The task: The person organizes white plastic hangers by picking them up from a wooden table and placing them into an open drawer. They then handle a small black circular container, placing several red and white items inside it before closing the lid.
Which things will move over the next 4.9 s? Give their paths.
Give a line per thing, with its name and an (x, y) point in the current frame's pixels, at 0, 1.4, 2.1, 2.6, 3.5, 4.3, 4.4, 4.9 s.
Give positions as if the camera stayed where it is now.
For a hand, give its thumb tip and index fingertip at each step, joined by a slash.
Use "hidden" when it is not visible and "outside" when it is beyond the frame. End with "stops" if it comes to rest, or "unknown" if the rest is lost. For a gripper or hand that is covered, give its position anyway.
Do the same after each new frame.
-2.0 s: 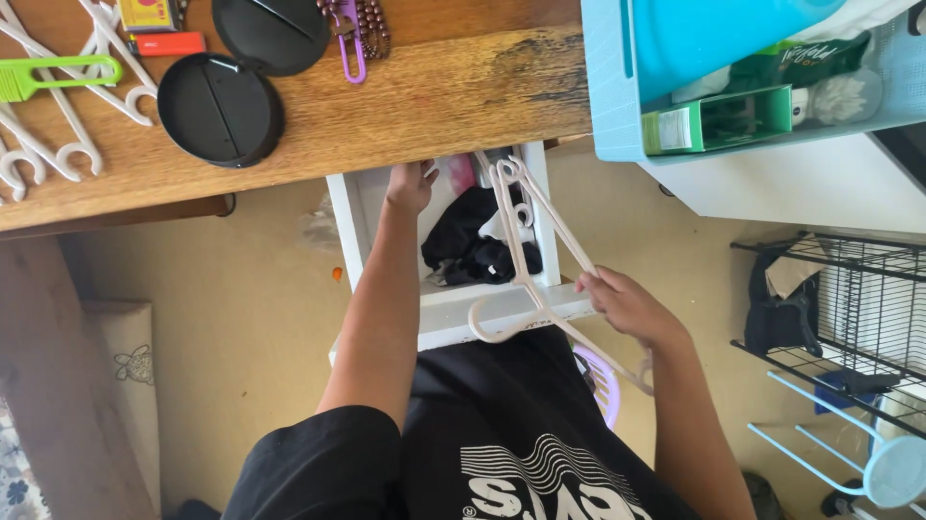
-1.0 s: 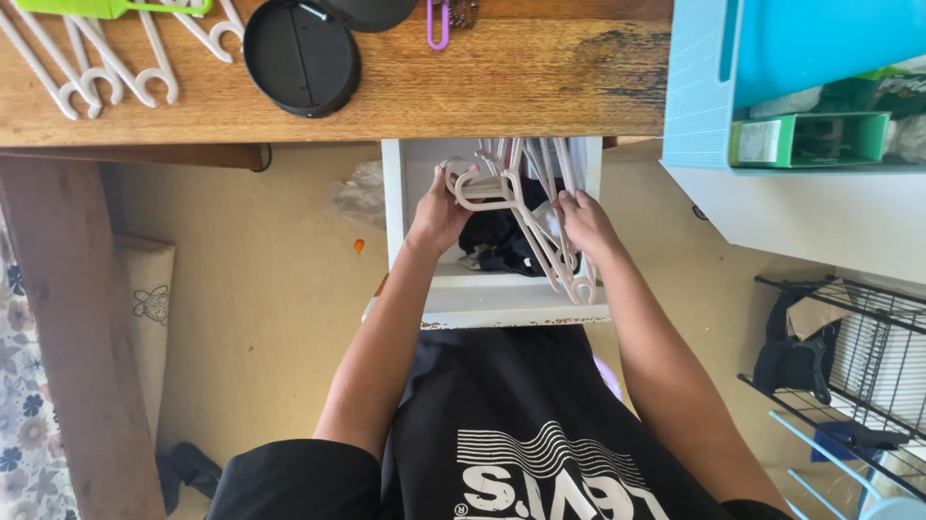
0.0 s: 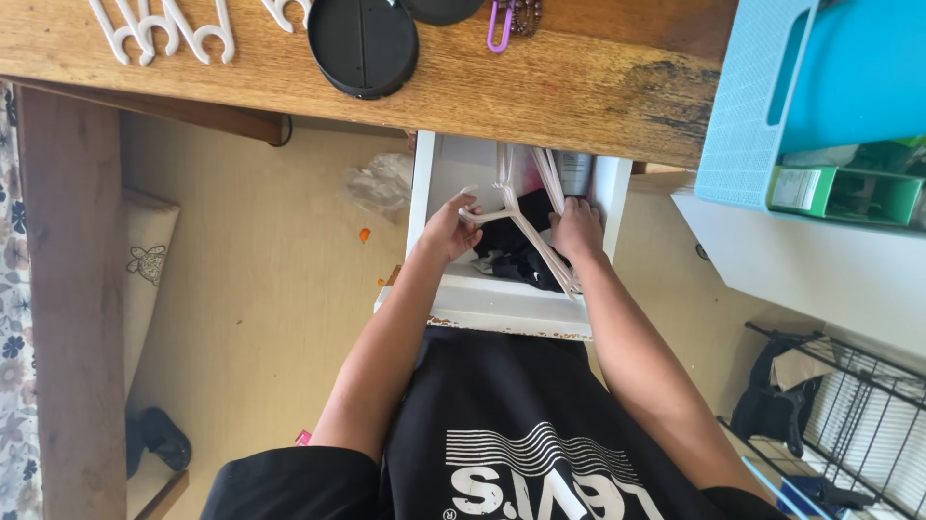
bunch of white plastic hangers: (532, 212) (527, 203) (312, 276) (312, 276) (312, 276) (312, 276) (510, 246) (481, 248)
pair of white plastic hangers: (130, 26) (170, 5) (154, 23) (39, 66) (516, 224) (533, 222) hidden hidden
left hand: (473, 196)/(473, 203) (192, 28)/(188, 39) (230, 33)/(251, 50) (102, 91)/(125, 96) (455, 242)/(421, 212) (466, 213)/(456, 196) (468, 201)/(452, 182) (478, 236)/(470, 185)
right hand: (552, 215)/(567, 208) (544, 217)/(565, 191) (242, 62)/(245, 43) (214, 2)/outside (579, 278)/(561, 271) (570, 233)/(572, 223) (557, 215)/(566, 206) (553, 216)/(565, 203)

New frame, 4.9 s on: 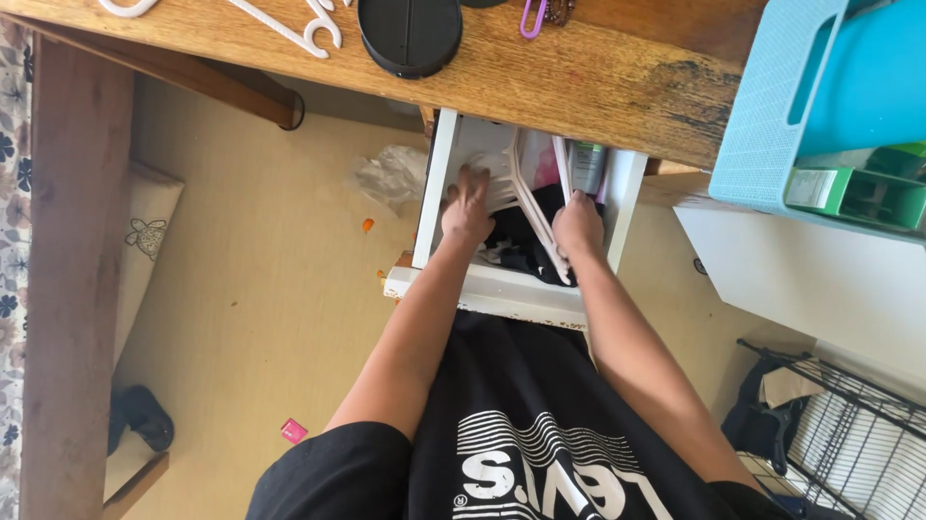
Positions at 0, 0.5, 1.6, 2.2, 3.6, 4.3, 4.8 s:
bunch of white plastic hangers: (538, 199) (560, 209) (585, 235) (579, 274) (485, 348) (277, 303) (239, 269)
white plastic hanger: (268, 14) (268, 14) (268, 14) (268, 14) (268, 14) outside outside
left hand: (489, 222)/(485, 170) (498, 246)/(491, 214) (503, 249)/(500, 244) (528, 234)/(498, 246) (543, 259)/(561, 218) (363, 242)/(366, 217) (286, 208)/(265, 183)
right hand: (565, 207)/(577, 195) (567, 223)/(570, 218) (564, 243)/(559, 241) (563, 256)/(558, 245) (530, 279)/(529, 296) (303, 59)/(299, 28) (299, 49)/(312, 42)

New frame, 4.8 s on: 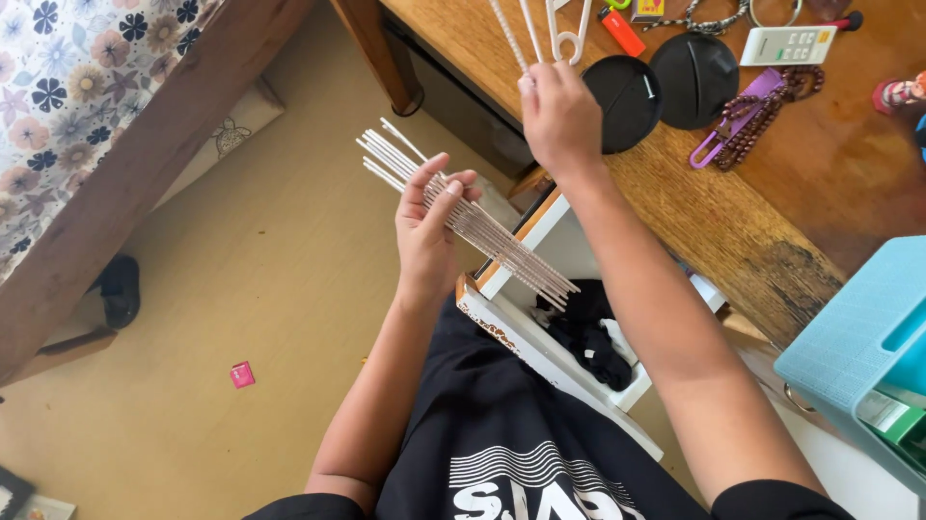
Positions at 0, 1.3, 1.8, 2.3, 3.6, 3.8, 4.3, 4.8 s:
bunch of white plastic hangers: (463, 217) (434, 199) (436, 185) (439, 182) (478, 196) (520, 240) (557, 298) (605, 365)
white plastic hanger: (567, 29) (567, 29) outside outside (643, 192) (560, 207) hidden hidden
left hand: (455, 188)/(450, 161) (452, 183)/(442, 165) (455, 177)/(446, 160) (454, 173)/(447, 156) (479, 180)/(475, 162) (506, 206)/(510, 175) (592, 318)/(584, 265) (645, 366)/(652, 321)
right hand: (523, 81)/(533, 82) outside outside (538, 24)/(550, 32) (743, 295)/(743, 271) (622, 324)/(616, 293) (565, 392)/(581, 320) (599, 468)/(610, 384)

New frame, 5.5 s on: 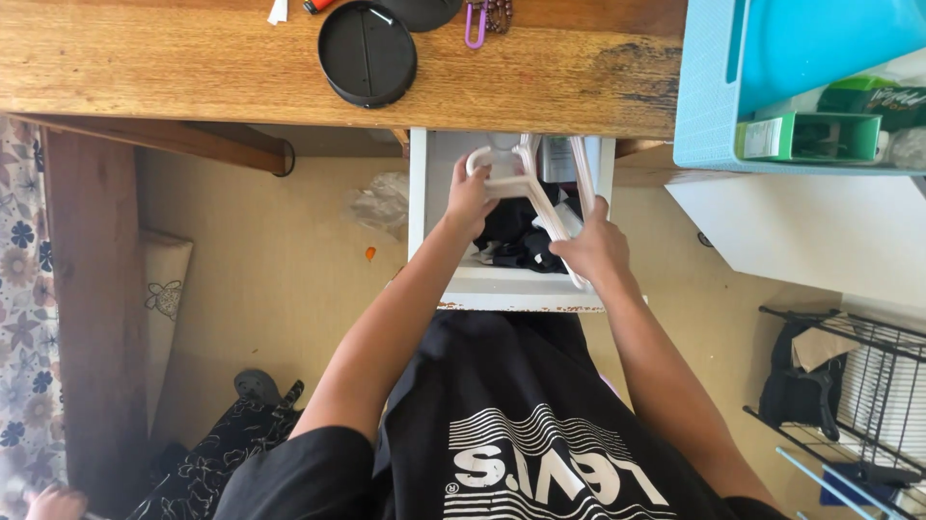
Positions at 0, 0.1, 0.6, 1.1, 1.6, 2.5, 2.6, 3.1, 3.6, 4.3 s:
bunch of white plastic hangers: (550, 195) (555, 188) (560, 195) (548, 188) (546, 186) (543, 178) (542, 174) (549, 182) (551, 175) (558, 177)
left hand: (488, 166)/(480, 154) (492, 159)/(480, 143) (551, 174)/(536, 149) (530, 146)/(525, 143) (526, 147)/(523, 145) (534, 250)/(517, 228) (532, 246)/(521, 232) (539, 215)/(527, 220) (559, 187)/(524, 178) (459, 138)/(471, 148)
right hand: (555, 250)/(602, 201) (548, 241)/(597, 191) (550, 248)/(600, 198) (545, 248)/(564, 215) (557, 266)/(563, 235) (554, 242)/(552, 220) (555, 243)/(553, 219) (548, 253)/(559, 208) (556, 241)/(564, 200) (551, 225)/(552, 198)

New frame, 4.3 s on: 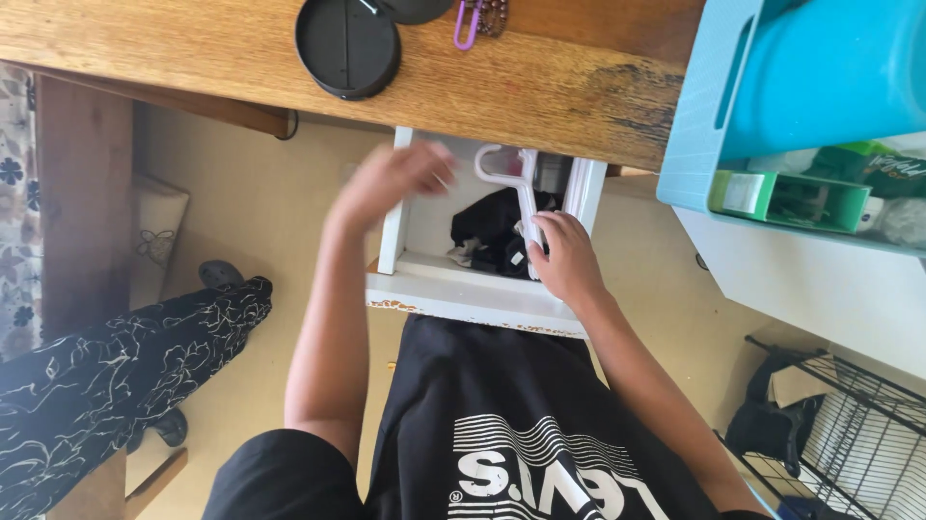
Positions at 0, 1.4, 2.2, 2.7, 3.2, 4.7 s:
bunch of white plastic hangers: (544, 195) (523, 192) stops
round black container: (347, 46) (465, 59) (465, 51) stops
red lighter: outside outside (467, 11) (464, 24) (435, 49) (437, 38)
bunch of small white strips: outside outside outside outside outside (472, 24)
left hand: (434, 150)/(449, 160) (376, 39)/(372, 15) (460, 25)/(456, 6) (462, 50)/(450, 10) (444, 50)/(438, 21) (479, 61)/(462, 66)
right hand: (530, 244)/(535, 216) (521, 54)/(529, 62) stops

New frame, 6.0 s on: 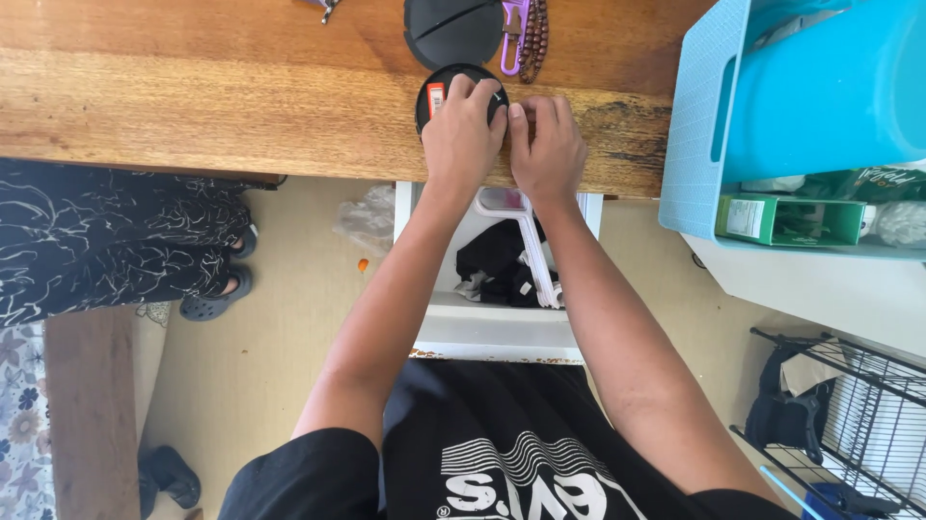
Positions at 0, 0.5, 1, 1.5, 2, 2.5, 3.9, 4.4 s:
bunch of small white strips: hidden hidden (480, 114) (482, 113) (494, 104) (498, 103) (474, 94) (477, 95)
left hand: (501, 109)/(492, 90) (500, 106)/(493, 108) (465, 125)/(468, 116) (459, 135)/(456, 125) (479, 133)/(470, 128) (454, 131)/(451, 106) (483, 120)/(469, 118) (478, 120)/(480, 103)
right hand: (514, 107)/(525, 112) (518, 104)/(527, 108) (516, 106)/(527, 112) (481, 133)/(492, 111) (488, 121)/(491, 98) (486, 127)/(499, 106) (498, 114)/(489, 100) (500, 118)/(493, 123)

